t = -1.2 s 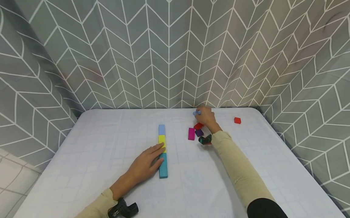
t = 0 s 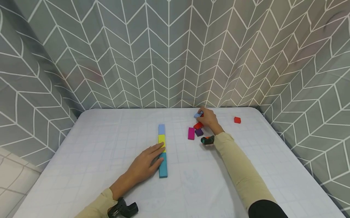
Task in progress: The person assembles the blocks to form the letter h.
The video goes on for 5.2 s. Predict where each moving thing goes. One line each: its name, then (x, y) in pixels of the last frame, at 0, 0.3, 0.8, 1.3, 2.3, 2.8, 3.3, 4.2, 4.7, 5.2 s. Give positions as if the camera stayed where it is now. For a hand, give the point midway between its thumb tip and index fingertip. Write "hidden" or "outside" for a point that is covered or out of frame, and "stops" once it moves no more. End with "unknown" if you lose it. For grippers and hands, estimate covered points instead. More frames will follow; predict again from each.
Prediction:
light blue rectangular block: (197, 115) (197, 115) (197, 113) (193, 111) (181, 109) (175, 111) (170, 112) (162, 119) stops
right hand: (198, 115) (198, 115) (197, 113) (193, 111) (180, 110) (174, 111) (169, 113) (161, 118) (160, 121) (160, 121)

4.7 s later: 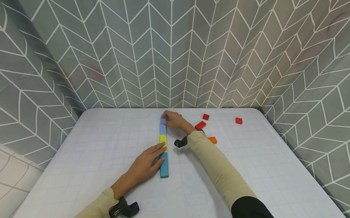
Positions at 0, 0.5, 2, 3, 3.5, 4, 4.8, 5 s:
right hand: (161, 121) (162, 121) (161, 120) (182, 120) (193, 122) (198, 125) stops

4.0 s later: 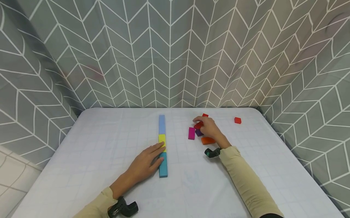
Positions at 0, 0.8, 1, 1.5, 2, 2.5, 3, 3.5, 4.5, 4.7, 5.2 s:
long red block: (199, 125) (199, 125) (199, 124) (196, 122) (191, 124) (187, 126) (180, 131) (174, 135) stops
right hand: (197, 125) (199, 126) (199, 125) (195, 124) (191, 125) (187, 127) (180, 132) (173, 136) stops

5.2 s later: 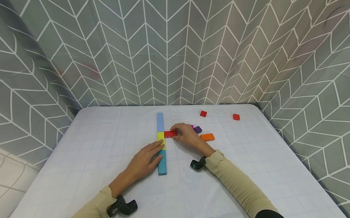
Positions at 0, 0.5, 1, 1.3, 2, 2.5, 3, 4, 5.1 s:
magenta rectangular block: (191, 127) (199, 130) (205, 133) (209, 132) (207, 133) (207, 133) (207, 133) (208, 131) (199, 127)
small purple block: (198, 130) (208, 131) hidden hidden hidden (219, 137) stops
orange rectangular block: (207, 137) (212, 137) (211, 141) stops
right hand: (170, 135) (181, 134) (195, 133) (203, 132) (210, 130) (212, 137) (212, 134) (210, 133) (201, 129)

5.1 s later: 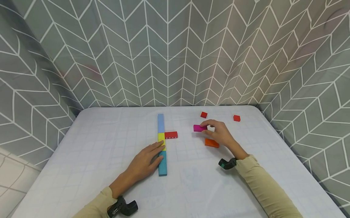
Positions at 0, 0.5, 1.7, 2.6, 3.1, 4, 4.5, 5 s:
magenta rectangular block: (200, 128) (198, 128) (193, 140) (192, 143) stops
right hand: (201, 130) (199, 130) (192, 143) (188, 145) (188, 146) (187, 146) (198, 137) (215, 132)

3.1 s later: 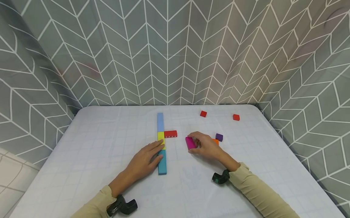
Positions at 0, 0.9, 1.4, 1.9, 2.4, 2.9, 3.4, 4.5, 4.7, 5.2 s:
right hand: (187, 146) (187, 146) (198, 136) (214, 131) (218, 133) (219, 124) (212, 113) (203, 115) stops

